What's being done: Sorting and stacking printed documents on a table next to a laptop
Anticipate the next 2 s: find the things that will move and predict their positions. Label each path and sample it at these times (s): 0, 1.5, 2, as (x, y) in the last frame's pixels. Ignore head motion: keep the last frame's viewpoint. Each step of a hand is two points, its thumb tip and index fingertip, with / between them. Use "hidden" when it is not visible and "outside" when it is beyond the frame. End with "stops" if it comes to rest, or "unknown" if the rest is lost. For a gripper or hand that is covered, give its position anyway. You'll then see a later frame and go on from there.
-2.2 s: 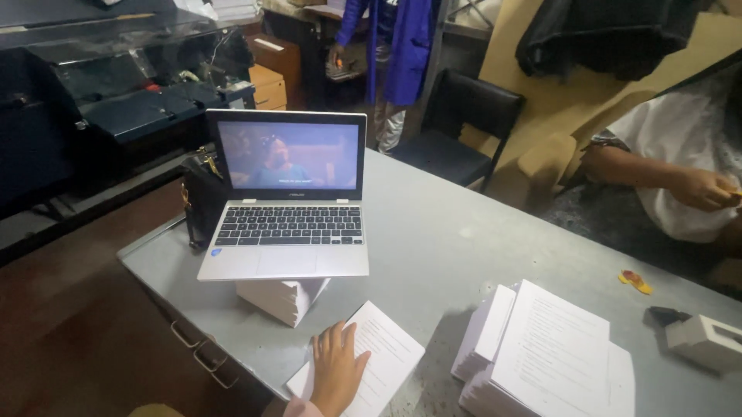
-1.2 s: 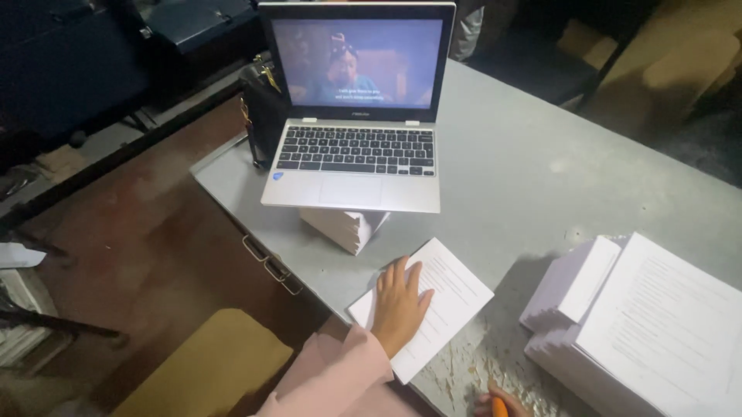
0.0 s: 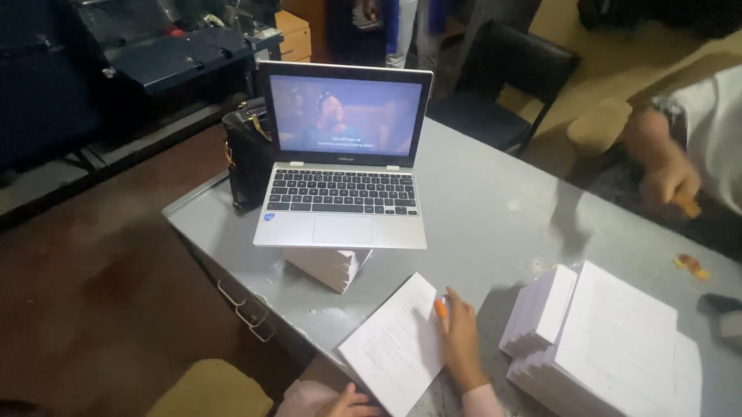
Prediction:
stack of printed sheets: (397, 344) (432, 387) (436, 386)
left hand: (351, 381)/(369, 401) (382, 383)/(380, 371) (383, 378)/(379, 366)
right hand: (439, 304)/(447, 289) (471, 408)/(466, 386) (480, 404)/(469, 384)

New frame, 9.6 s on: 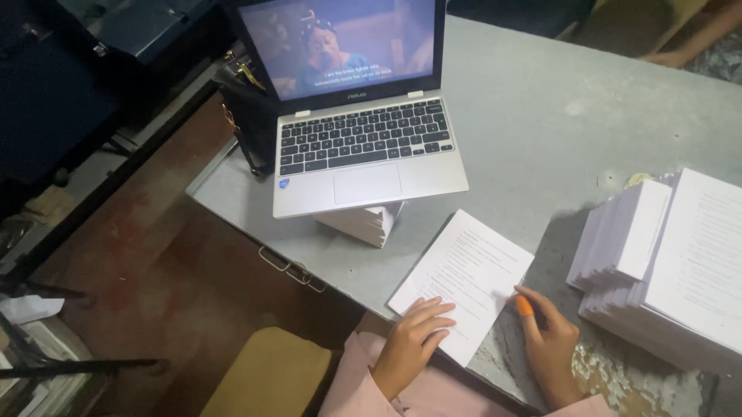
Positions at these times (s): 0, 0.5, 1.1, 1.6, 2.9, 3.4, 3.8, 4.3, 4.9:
left hand: (446, 331)/(454, 325) (446, 334)/(456, 312) (449, 330)/(454, 314) (445, 325)/(452, 302) (425, 302)/(416, 302) (431, 307)/(441, 289) (423, 310)/(441, 288) (459, 346)/(444, 288) (409, 310)/(433, 283)
right hand: (522, 302)/(519, 290) (465, 352)/(468, 313) (465, 348)/(468, 318) (470, 356)/(472, 322) (464, 339)/(475, 316) (453, 345)/(461, 325) (457, 338)/(461, 322) (457, 319)/(469, 312) (471, 337)/(483, 317)

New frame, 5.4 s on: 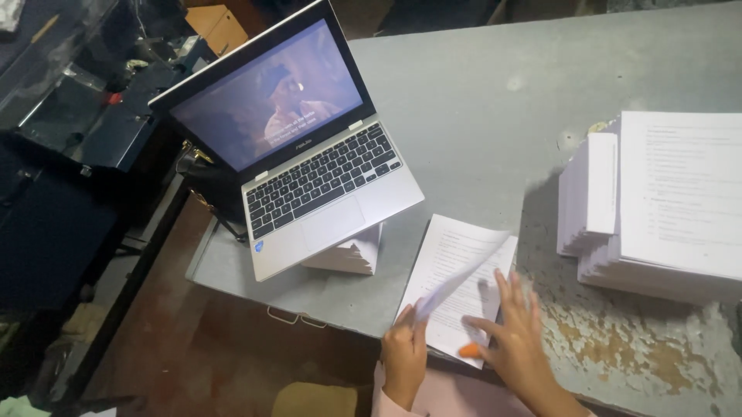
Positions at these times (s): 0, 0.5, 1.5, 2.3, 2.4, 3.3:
left hand: (423, 315)/(423, 300) (437, 338)/(432, 296) (416, 319)/(417, 307) (410, 327)/(414, 306) (421, 316)/(428, 296) (426, 321)/(429, 297)
right hand: (461, 352)/(466, 324) (455, 323)/(466, 317) (464, 360)/(475, 319) (465, 347)/(475, 311) (459, 352)/(462, 321) (460, 349)/(463, 320)

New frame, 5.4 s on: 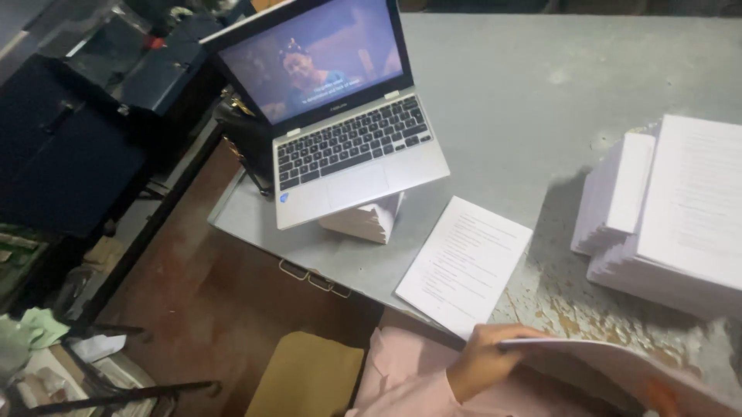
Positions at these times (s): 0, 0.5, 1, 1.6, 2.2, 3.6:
thin batch of printed sheets: (603, 365) (600, 352) (598, 353) (571, 349) outside (714, 206)
left hand: (540, 347)/(550, 339) (534, 339)/(551, 333) (540, 345)/(547, 332) (514, 353)/(512, 325) (469, 319)/(484, 314) (429, 311)/(446, 300)

